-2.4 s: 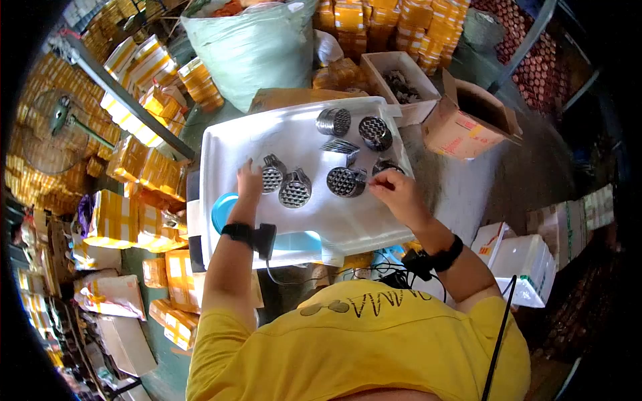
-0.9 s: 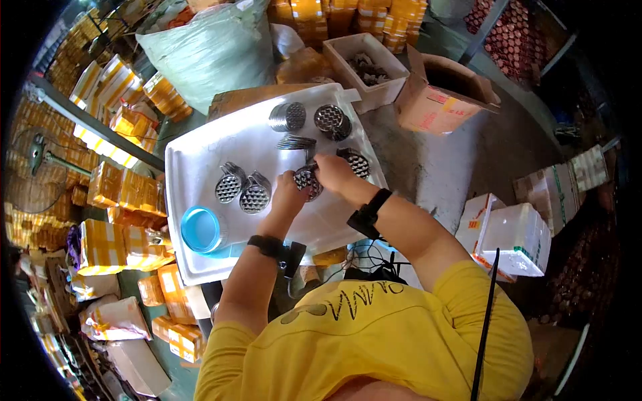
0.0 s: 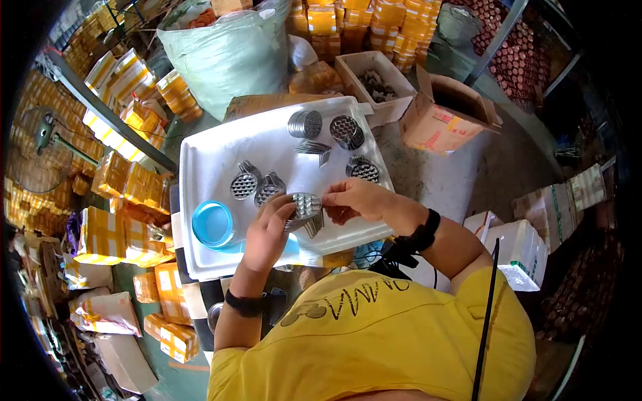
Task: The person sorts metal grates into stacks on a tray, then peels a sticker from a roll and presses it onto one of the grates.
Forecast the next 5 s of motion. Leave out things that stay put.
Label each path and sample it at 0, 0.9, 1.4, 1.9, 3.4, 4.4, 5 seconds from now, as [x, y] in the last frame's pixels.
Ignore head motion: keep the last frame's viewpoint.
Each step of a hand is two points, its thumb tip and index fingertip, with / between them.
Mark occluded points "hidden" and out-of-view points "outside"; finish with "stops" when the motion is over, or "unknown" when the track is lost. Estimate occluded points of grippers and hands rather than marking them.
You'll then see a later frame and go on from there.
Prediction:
stack of round perforated metal grates: [305, 210] [314, 229] [328, 219] [337, 212] [289, 212] [278, 191] [259, 206]
left hand: [290, 220]/[292, 206] [304, 241]/[314, 231] [312, 234]/[324, 219] [314, 229]/[327, 213] [278, 209]/[275, 200] [280, 201]/[264, 191] [259, 212]/[252, 202]
right hand: [324, 199]/[323, 204] [332, 237]/[330, 238] [342, 222]/[338, 220] [352, 216]/[347, 211] [299, 216]/[307, 205] [288, 196]/[283, 197] [276, 212]/[277, 212]

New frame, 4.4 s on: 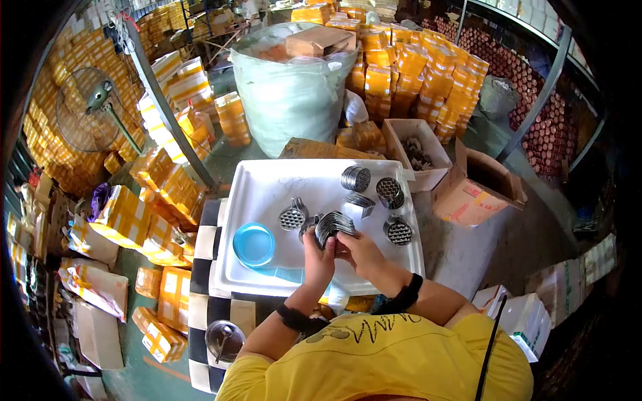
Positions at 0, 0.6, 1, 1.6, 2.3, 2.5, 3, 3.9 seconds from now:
stack of round perforated metal grates: [334, 229] [317, 236] [305, 235] [321, 229] [327, 229] [327, 234] [315, 234] [322, 248]
left hand: [331, 238]/[318, 226] [311, 242]/[305, 233] [304, 244]/[293, 237] [315, 238]/[310, 227] [325, 238]/[316, 227] [325, 241]/[317, 231] [308, 237]/[307, 228] [318, 247]/[312, 239]
right hand: [340, 235]/[335, 234] [327, 245]/[326, 247] [315, 240]/[315, 249] [332, 249]/[336, 257] [345, 241]/[339, 249] [343, 247]/[342, 256] [328, 253]/[332, 257] [343, 261]/[343, 266]

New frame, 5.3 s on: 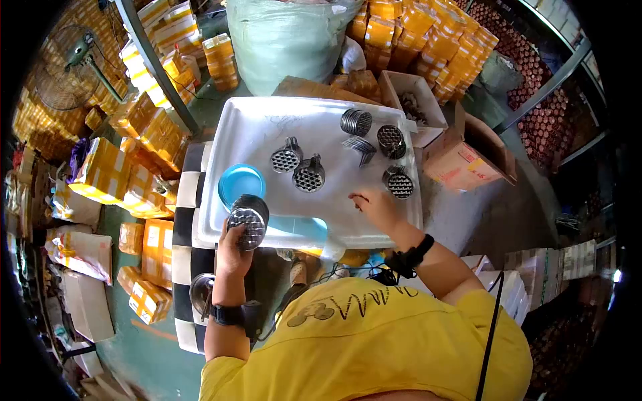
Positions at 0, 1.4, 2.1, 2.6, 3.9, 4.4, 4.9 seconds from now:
stack of round perforated metal grates: [248, 222] [307, 172] stops
stack of round perforated metal grates: [398, 183] [398, 180] [389, 187] [361, 204] [334, 209] [329, 215] [326, 233]
left hand: [241, 228]/[241, 211] [300, 173]/[290, 165] [326, 211]/[313, 173] [348, 217]/[347, 171] [326, 223]/[323, 189] [325, 230]/[320, 198] [315, 218]/[337, 208]
right hand: [355, 193]/[352, 194] [401, 176]/[407, 158] [396, 180]/[398, 168] [368, 189]/[364, 174] [355, 190]/[350, 184] [364, 195]/[361, 191] [384, 216]/[387, 214]

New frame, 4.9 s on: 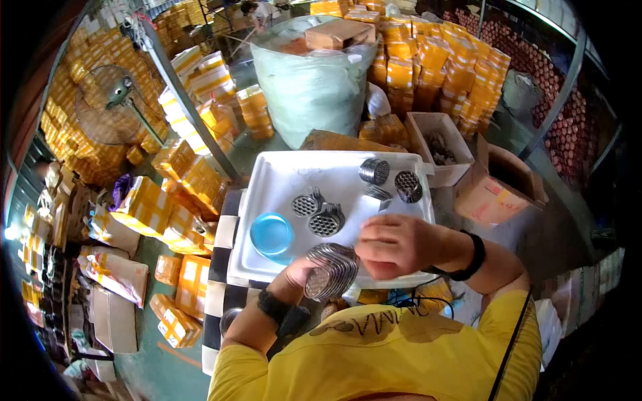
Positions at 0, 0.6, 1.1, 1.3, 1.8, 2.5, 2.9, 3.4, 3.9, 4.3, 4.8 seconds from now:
stack of round perforated metal grates: [330, 272] [347, 253] [338, 264] [342, 241] [349, 221] [339, 219] [344, 222] [334, 222] [336, 224] [338, 228] [348, 229]
left hand: [321, 259]/[344, 251] [342, 261]/[336, 237] [326, 255]/[345, 247] [335, 245]/[333, 229] [356, 236]/[340, 217] [355, 237]/[336, 220] [351, 239]/[342, 220] [344, 242]/[342, 226] [347, 245]/[347, 235] [348, 249]/[349, 243] [352, 241]/[336, 222]
right hand: [369, 256]/[370, 255] [372, 238]/[367, 235] [373, 244]/[375, 241] [384, 224]/[384, 223] [353, 221]/[351, 220] [349, 224]/[344, 223] [350, 227]/[345, 223] [340, 233]/[340, 228] [345, 232]/[338, 227] [347, 240]/[343, 238] [359, 241]/[355, 244]

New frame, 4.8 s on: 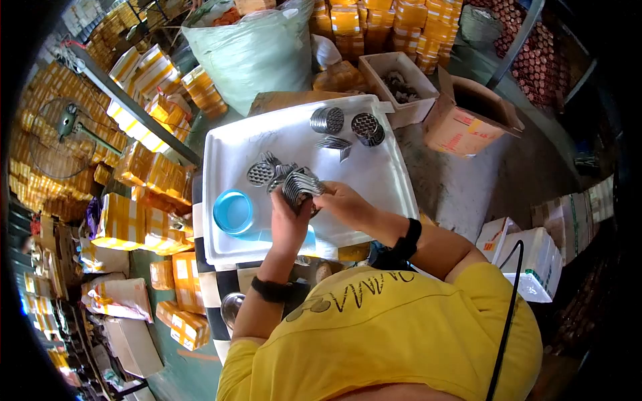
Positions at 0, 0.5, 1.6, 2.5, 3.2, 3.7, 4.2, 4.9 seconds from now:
stack of round perforated metal grates: [302, 189] [325, 193] [313, 171] [314, 169] [308, 172] [328, 193] [310, 180] [328, 192]
left hand: [309, 201]/[287, 185] [329, 199]/[319, 188] [309, 180]/[288, 152] [284, 164]/[302, 151] [331, 191]/[291, 141] [334, 211]/[312, 164] [325, 192]/[290, 156] [301, 189]/[343, 173]
right hand: [316, 200]/[313, 204] [336, 199]/[346, 199] [334, 161]/[328, 160] [324, 152]/[319, 157] [333, 123]/[330, 125] [335, 157]/[329, 159] [330, 146]/[325, 148] [345, 125]/[341, 127]

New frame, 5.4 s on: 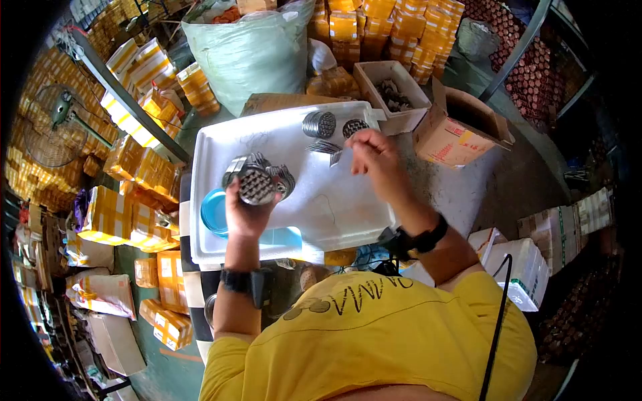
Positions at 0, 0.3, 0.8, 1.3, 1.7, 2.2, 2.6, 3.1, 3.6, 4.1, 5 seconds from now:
stack of round perforated metal grates: [282, 182] [282, 182] [282, 182] [282, 182] [275, 188] [274, 182] [271, 191] [274, 190] [275, 188] [278, 182] [281, 170]
stack of round perforated metal grates: [253, 183] [232, 216] [212, 253] [218, 270] [226, 263] [223, 263] [221, 249] [243, 173] [251, 172] stops
left hand: [234, 180]/[253, 167] [207, 220]/[229, 195] [192, 264]/[207, 235] [202, 280]/[220, 255] [217, 269]/[229, 249] [215, 266]/[216, 246] [213, 252]/[217, 235] [236, 168]/[236, 163] [244, 166]/[235, 154] [268, 192]/[273, 200] [271, 244]/[272, 232]
right hand: [355, 146]/[348, 147] [341, 188]/[339, 190] [323, 210]/[331, 205] [262, 131]/[271, 136] [274, 179]/[290, 158] [278, 173]/[281, 161] [273, 181]/[278, 163] [279, 180]/[280, 169] [289, 182]/[302, 167] [287, 175]/[290, 176] [305, 228]/[314, 227]

